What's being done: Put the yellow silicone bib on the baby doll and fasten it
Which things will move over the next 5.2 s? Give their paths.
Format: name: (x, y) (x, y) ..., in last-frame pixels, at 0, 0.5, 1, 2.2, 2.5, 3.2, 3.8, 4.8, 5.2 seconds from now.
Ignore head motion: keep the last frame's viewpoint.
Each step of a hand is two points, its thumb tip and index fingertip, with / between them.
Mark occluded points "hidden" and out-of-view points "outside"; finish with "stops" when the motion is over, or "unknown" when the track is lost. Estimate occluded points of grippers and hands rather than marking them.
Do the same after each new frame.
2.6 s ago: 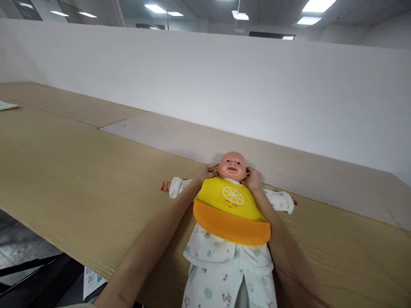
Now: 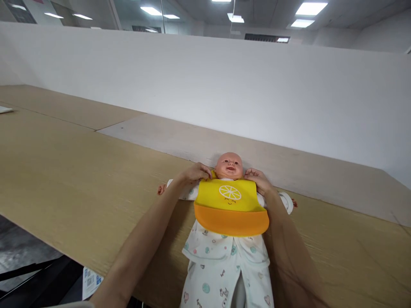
left hand: (208, 179)/(212, 180) (214, 177)/(214, 173) (214, 178)/(214, 180) (199, 179)/(195, 183) (199, 174)/(196, 177) (198, 177)/(195, 178) (197, 179)/(204, 170) (203, 176)/(210, 172) (203, 175)/(208, 173)

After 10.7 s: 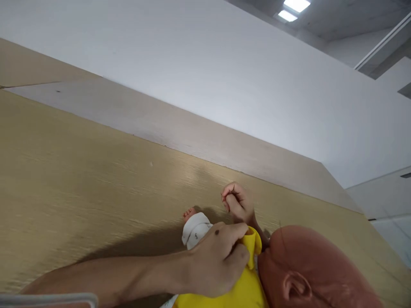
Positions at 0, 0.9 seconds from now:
baby doll in white patterned pajamas: (273, 278) (283, 285)
right hand: (228, 196)/(225, 198) (258, 253)/(256, 248)

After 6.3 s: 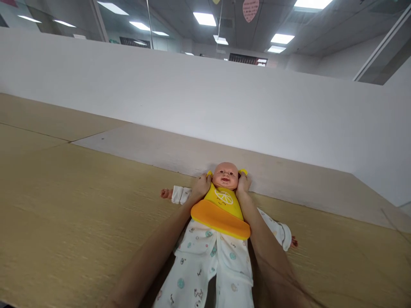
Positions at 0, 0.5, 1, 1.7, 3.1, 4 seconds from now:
left hand: (210, 176)/(210, 179) (210, 176)/(211, 182) (210, 181)/(210, 181) (208, 180)/(209, 181) (208, 180)/(209, 180) (198, 192)/(203, 189)

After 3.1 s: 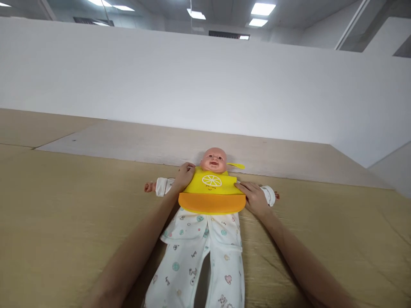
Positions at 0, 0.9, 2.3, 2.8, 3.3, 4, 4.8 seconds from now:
left hand: (194, 168)/(196, 168) (184, 181)/(189, 177) (175, 178)/(172, 184) (175, 180)/(174, 179) (177, 190)/(172, 198) (181, 183)/(181, 187) (178, 181)/(183, 182)
right hand: (241, 193)/(236, 185) (242, 196)/(236, 186) (235, 230)/(246, 238) (236, 223)/(246, 234) (234, 223)/(241, 233) (233, 217)/(238, 230) (231, 212)/(239, 224)

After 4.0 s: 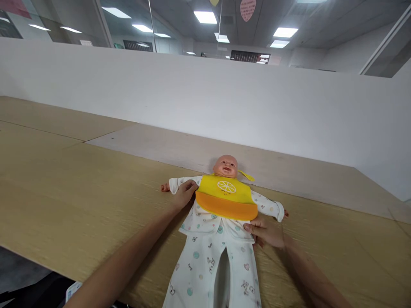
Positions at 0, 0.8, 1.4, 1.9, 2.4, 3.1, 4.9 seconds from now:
baby doll in white patterned pajamas: (222, 224) (221, 221) (220, 214) stops
left hand: (198, 186)/(196, 190) (195, 184)/(199, 185) (194, 189)/(201, 181) (194, 189)/(199, 181) (199, 183)/(197, 190) (195, 174)/(196, 178) (212, 169)/(211, 163)
right hand: (244, 226)/(248, 240) (243, 221)/(249, 235) (245, 212)/(249, 224) (245, 213)/(252, 224) (256, 197)/(251, 200) (247, 208)/(246, 221) unknown

